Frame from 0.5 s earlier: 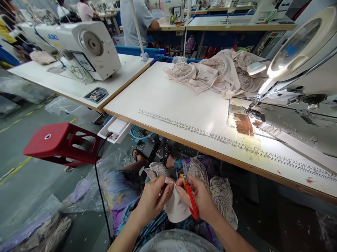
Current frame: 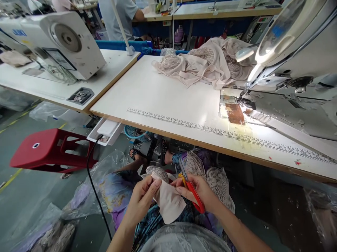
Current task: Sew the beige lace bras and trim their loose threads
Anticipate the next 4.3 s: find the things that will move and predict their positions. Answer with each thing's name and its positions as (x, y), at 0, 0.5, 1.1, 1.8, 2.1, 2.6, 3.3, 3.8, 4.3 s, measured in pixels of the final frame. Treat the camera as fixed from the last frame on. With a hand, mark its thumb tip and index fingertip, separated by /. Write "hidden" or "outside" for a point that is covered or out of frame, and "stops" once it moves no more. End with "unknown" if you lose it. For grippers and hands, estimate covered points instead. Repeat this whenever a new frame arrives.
red and yellow scissors: (190, 186) (193, 188) (193, 187) (196, 182) (181, 183) (200, 175) (198, 169) (194, 168) (197, 159)
beige lace bra: (170, 196) (170, 187) (170, 187) (170, 183) (170, 179) (174, 176) stops
left hand: (161, 179)/(159, 190) (157, 182)/(162, 182) (156, 185)/(159, 181) (156, 178)/(159, 177) (162, 188)/(173, 172) (174, 169)/(176, 170) (173, 165)/(173, 170) (170, 164)/(168, 169) (175, 159)/(171, 164)
right hand: (175, 191)/(175, 189) (179, 183)/(184, 185) (189, 185)/(186, 183) (190, 184)/(188, 180) (188, 184)/(183, 184) (184, 174)/(186, 166) (180, 168)/(186, 167) (180, 169)/(183, 164) (182, 165)/(185, 160)

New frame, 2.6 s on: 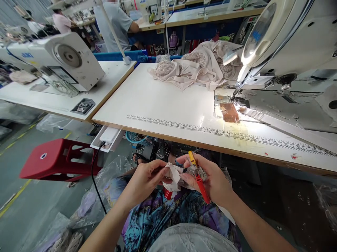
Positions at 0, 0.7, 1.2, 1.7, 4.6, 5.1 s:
red and yellow scissors: (196, 175) (194, 169) (191, 168) (193, 159) hidden hidden
beige lace bra: (175, 178) (176, 177) (175, 177) (176, 178) (205, 183) (198, 175)
left hand: (172, 171)/(174, 171) (169, 166)/(171, 171) (167, 165)/(167, 170) (173, 161)/(170, 166) (184, 190)/(193, 181) (183, 87)/(183, 85)
right hand: (182, 174)/(183, 167) (176, 168)/(183, 167) (176, 170)/(180, 165) (179, 166)/(182, 161) unknown

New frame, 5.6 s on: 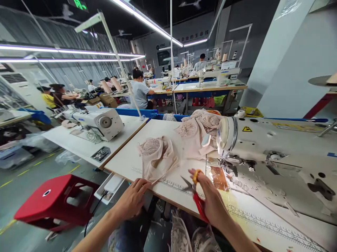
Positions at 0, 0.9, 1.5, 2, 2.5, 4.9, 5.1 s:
red and yellow scissors: (194, 190) (144, 196) (144, 213) outside (163, 245) outside outside
beige lace bra: (157, 157) outside (135, 245) outside outside (145, 249) outside
left hand: (142, 194)/(152, 186) (100, 208)/(104, 213) (137, 223)/(142, 226) (140, 242)/(142, 247) (144, 241)/(150, 251) outside (135, 251)/(139, 251)
right hand: (196, 189)/(188, 179) (126, 211)/(135, 203) (132, 217)/(138, 210) outside (148, 248)/(154, 240) outside/(163, 251) (158, 251)/(165, 250)

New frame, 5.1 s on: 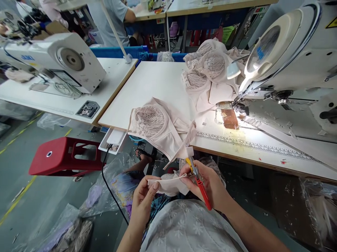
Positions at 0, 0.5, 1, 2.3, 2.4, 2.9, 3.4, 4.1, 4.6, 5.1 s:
red and yellow scissors: (197, 181) (180, 184) (194, 178) (194, 172) (196, 174) (187, 174) (139, 146) (195, 107) (196, 116) (188, 126)
beige lace bra: (171, 184) (169, 176) (176, 178) (171, 180) (170, 181) (170, 177) (144, 187) (137, 83) (161, 98) (159, 97)
beige lace bra: (155, 125) (155, 125) (155, 125) (155, 125) (155, 125) (155, 125) (155, 125) (217, 99) (212, 98) (204, 101)
left hand: (157, 182)/(159, 181) (172, 185)/(181, 179) (173, 174)/(176, 177) (164, 174)/(166, 177) (163, 175)/(164, 177) (165, 176)/(164, 181) (111, 167)/(115, 173) (158, 100)/(159, 102) (159, 124)/(160, 127) (157, 122)/(155, 123)
right hand: (180, 179)/(186, 177) (181, 182)/(179, 181) (182, 177)/(186, 177) (185, 180)/(200, 173) (187, 181)/(203, 173) (185, 175)/(195, 171) (139, 151)/(138, 148) (192, 110)/(199, 109) (191, 114)/(197, 116) unknown

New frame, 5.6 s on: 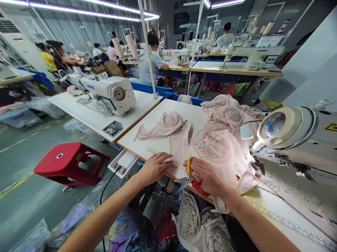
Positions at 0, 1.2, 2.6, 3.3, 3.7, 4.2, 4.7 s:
red and yellow scissors: (191, 178) (186, 178) (183, 177) (185, 177) (188, 174) (186, 175) (184, 178)
left hand: (166, 165)/(172, 163) (159, 161)/(168, 157) (155, 157)/(165, 156) (157, 158)/(165, 157) (158, 159)/(165, 157) (156, 159)/(165, 157) (154, 157)/(165, 157)

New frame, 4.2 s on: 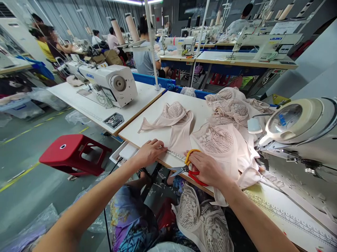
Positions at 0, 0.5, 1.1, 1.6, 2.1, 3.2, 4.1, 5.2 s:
red and yellow scissors: (188, 168) (186, 171) (186, 172) (186, 173) (189, 169) (187, 125) outside (258, 174)
beige lace bra: (175, 120) (175, 121) (177, 120) (178, 120) (175, 121) (164, 122) (184, 224) hidden
left hand: (158, 152)/(167, 150) (155, 149)/(167, 150) (157, 149)/(167, 151) (157, 149)/(166, 150) (160, 152)/(166, 150) (175, 128)/(173, 123) (144, 216)/(152, 219) (224, 226)/(229, 197)
right hand: (196, 166)/(190, 167) (191, 169)/(186, 168) (190, 169)/(187, 168) (188, 171)/(187, 168) (199, 167)/(193, 168) (186, 123)/(189, 126) outside (256, 172)/(252, 175)

